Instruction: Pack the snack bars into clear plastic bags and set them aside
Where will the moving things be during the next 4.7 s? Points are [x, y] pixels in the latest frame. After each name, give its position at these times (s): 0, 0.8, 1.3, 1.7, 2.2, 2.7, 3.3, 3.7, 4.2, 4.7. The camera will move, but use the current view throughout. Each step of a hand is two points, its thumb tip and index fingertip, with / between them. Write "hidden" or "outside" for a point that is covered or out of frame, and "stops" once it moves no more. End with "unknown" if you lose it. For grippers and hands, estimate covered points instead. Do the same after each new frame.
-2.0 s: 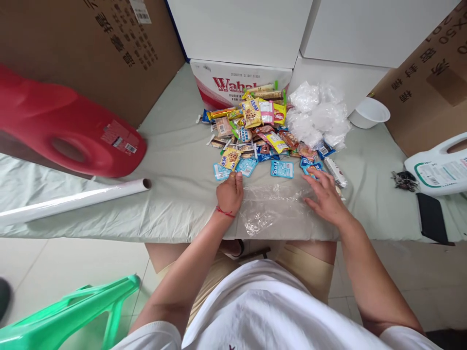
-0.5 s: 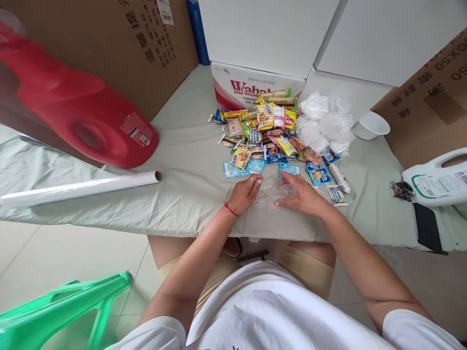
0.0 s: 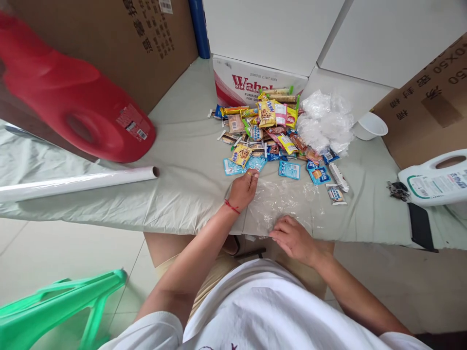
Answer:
clear plastic film sheet: [283, 206] [298, 212] [290, 204] [289, 203] [283, 202] [289, 212] [291, 212] [281, 214] [285, 208] [283, 215]
yellow wafer packet: [287, 144] [287, 144] [287, 144] [287, 144] [287, 144] [287, 144] [287, 144] [287, 144] [288, 137] [285, 193]
left hand: [257, 174]/[259, 175] [270, 190]/[273, 191] [258, 161]/[257, 161] [256, 160]/[254, 159] [254, 163]/[251, 163] [255, 178]/[260, 175] [278, 191]/[278, 181] [263, 186]/[258, 172] [265, 188]/[256, 172] [258, 184]/[256, 172]
right hand: [274, 238]/[268, 236] [266, 246]/[258, 230] [266, 246]/[256, 232] [255, 243]/[258, 214] [255, 240]/[250, 240] [238, 242]/[238, 241] [278, 230]/[268, 223] [304, 193]/[305, 183] [294, 140]/[292, 137] [297, 192]/[298, 198]

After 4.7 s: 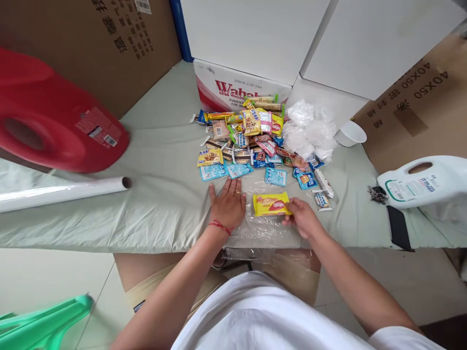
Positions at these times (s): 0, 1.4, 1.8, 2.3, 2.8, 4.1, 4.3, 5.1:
clear plastic film sheet: [270, 226] [271, 222] [271, 224] [263, 231] [264, 234] [271, 214] [274, 212] [270, 209]
yellow wafer packet: [271, 204] [255, 209] [255, 209] [255, 209] hidden hidden hidden hidden
yellow wafer packet: [277, 124] [276, 121] [271, 123] [261, 209] [261, 215] [268, 216] stops
pink and white snack packet: [265, 121] [265, 121] [262, 123] [245, 168] stops
left hand: [244, 194]/[243, 180] [241, 194]/[241, 181] [241, 193]/[240, 181] [241, 194]/[240, 180] [240, 193]/[240, 181] [265, 243]/[278, 234] [263, 217]/[269, 210] [260, 221]/[269, 213]
right hand: [284, 201]/[285, 207] [278, 128]/[278, 119] [279, 130]/[277, 115] [270, 222]/[266, 199] [265, 234]/[262, 209] [275, 204]/[274, 207] [283, 190]/[280, 192] [262, 189]/[265, 186]

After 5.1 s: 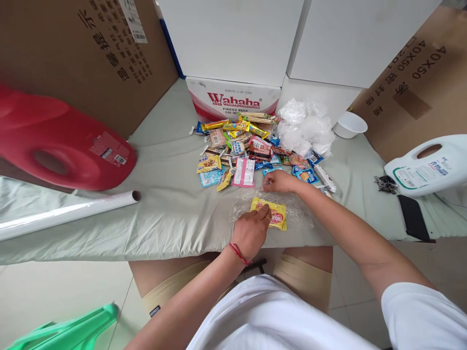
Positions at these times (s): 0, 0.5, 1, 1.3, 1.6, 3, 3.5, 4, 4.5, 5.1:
clear plastic film sheet: [271, 209] [267, 214] [267, 217] [269, 218] [275, 216] [284, 225] [268, 216] [272, 213] [308, 219] [360, 154]
yellow wafer packet: [270, 214] [262, 213] [264, 218] [266, 218] [268, 216] [274, 221] [267, 216] [272, 213] [308, 219] [360, 154]
left hand: [261, 221]/[270, 213] [259, 226]/[270, 226] [244, 212]/[243, 202] [243, 208]/[240, 212] [256, 207]/[252, 213] [276, 231]/[271, 218] [277, 232]/[277, 221] [259, 218]/[261, 214] [314, 267]/[328, 234] [212, 220]/[215, 215]
right hand: [261, 190]/[264, 187] [267, 218]/[255, 213] [266, 229]/[254, 227] [267, 231]/[253, 223] [268, 231]/[254, 225] [302, 228]/[304, 229] [275, 215]/[279, 219] [273, 227]/[266, 220] [321, 233]/[310, 230] [367, 158]/[367, 157]

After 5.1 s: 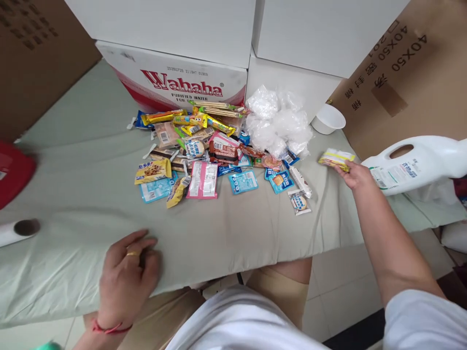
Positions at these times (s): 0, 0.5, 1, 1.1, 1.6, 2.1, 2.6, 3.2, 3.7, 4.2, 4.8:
clear plastic film sheet: [337, 159] [321, 126] stops
yellow wafer packet: [337, 159] [321, 126] stops
clear plastic film sheet: hidden hidden hidden hidden [281, 157] [234, 214] [233, 211] [223, 224] [221, 222] [235, 213] [242, 225]
right hand: [345, 159]/[345, 158] [329, 120]/[331, 124] unknown

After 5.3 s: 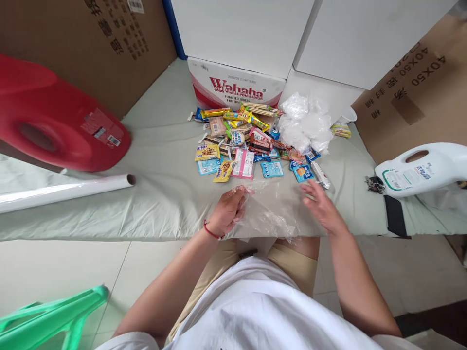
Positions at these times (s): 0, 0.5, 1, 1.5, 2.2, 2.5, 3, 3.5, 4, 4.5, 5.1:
clear plastic film sheet: [266, 212] [245, 233] [270, 206] [273, 212] [265, 220] [267, 219] [266, 212] [269, 209] [268, 206] [265, 211] [264, 210]
pink and white snack packet: [244, 163] [244, 163] [244, 163] [244, 163] [244, 163] [244, 163] [244, 163] [244, 163] [251, 156] stops
left hand: [248, 186]/[251, 195] [215, 216]/[211, 221] [239, 173]/[233, 178] [262, 205]/[243, 197] [231, 202]/[229, 207] [234, 219]/[237, 211] [237, 207]/[236, 207] [226, 193]/[244, 188] [229, 179]/[244, 181] [246, 194]/[248, 190] [236, 193]/[238, 178]
right hand: [303, 203]/[304, 185] [272, 213]/[273, 215] [290, 179]/[289, 182] [289, 184]/[287, 187] [283, 207]/[276, 194] [275, 200]/[272, 201] [284, 190]/[288, 192] [302, 186]/[300, 183] [235, 269]/[227, 240] [225, 264]/[215, 259] [288, 169]/[287, 165]

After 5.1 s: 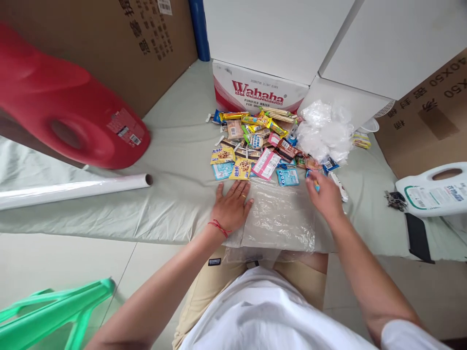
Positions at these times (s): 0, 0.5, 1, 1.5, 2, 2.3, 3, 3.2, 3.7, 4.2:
clear plastic film sheet: [279, 220] [277, 219] [275, 221] [270, 223] [268, 225] [271, 220] [268, 213] [266, 207] [272, 208] [276, 217]
green-ended snack bars: [279, 115] [275, 109] [273, 217] [267, 210] [268, 215] [270, 214] [270, 214] [270, 214] [272, 212] [265, 218]
left hand: [251, 200]/[252, 184] [251, 199]/[253, 184] [249, 198]/[251, 184] [249, 198]/[252, 184] [248, 197]/[251, 184] [240, 200]/[245, 189] [244, 236]/[248, 227] [228, 210]/[226, 205] [263, 219]/[270, 212] [241, 212]/[238, 195]
right hand: [306, 179]/[304, 174] [278, 113]/[285, 110] [275, 220]/[273, 204] [270, 220]/[267, 200] [268, 233]/[267, 207] [289, 261]/[276, 258] [291, 205]/[289, 209] [295, 196]/[290, 192] [275, 190]/[273, 191] [276, 235]/[268, 237]

